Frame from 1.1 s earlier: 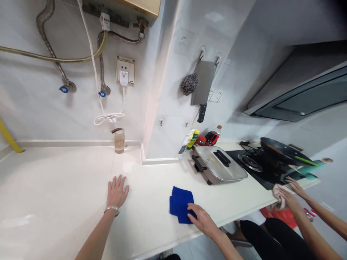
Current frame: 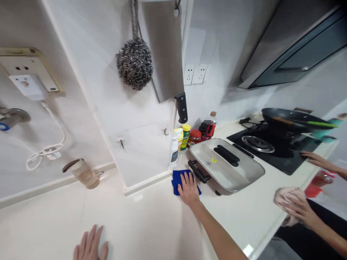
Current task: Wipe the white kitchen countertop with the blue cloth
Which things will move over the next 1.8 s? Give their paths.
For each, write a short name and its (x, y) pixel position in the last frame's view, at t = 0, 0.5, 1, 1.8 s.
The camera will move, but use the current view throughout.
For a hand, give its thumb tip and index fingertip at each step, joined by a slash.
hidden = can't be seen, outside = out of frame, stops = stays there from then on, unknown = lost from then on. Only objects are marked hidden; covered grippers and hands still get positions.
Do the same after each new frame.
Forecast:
blue cloth: (185, 183) (182, 174) (225, 215) outside
right hand: (180, 185)/(182, 175) (175, 177)/(179, 168) (220, 220)/(219, 204) outside/(154, 249)

